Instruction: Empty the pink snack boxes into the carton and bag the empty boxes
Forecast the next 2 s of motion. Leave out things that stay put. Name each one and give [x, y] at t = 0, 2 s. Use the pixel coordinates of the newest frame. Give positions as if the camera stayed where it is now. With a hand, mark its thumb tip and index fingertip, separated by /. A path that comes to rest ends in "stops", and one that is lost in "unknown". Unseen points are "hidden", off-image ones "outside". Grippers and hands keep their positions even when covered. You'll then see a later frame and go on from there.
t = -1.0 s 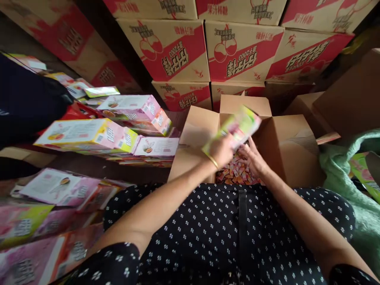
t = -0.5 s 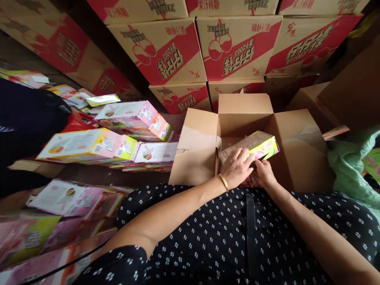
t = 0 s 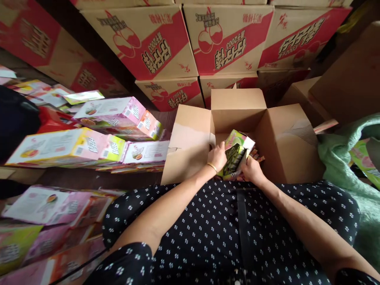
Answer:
green and white snack box: [236, 154] [256, 124]
left hand: [222, 152]/[224, 143] [229, 133]/[234, 129]

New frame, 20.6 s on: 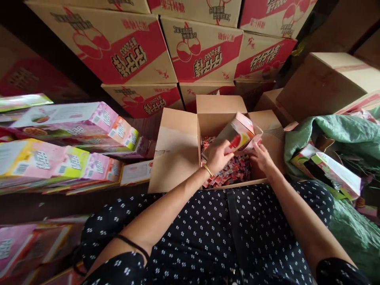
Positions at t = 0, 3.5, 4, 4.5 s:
yellow and pink snack box: [137, 173] [222, 164] [227, 168] [228, 165]
left hand: [232, 154]/[230, 152] [223, 150]/[219, 144] [226, 160]/[218, 145] [226, 161]/[220, 141]
right hand: [257, 141]/[254, 146] [222, 160]/[235, 140] [233, 166]/[238, 145] [231, 164]/[235, 142]

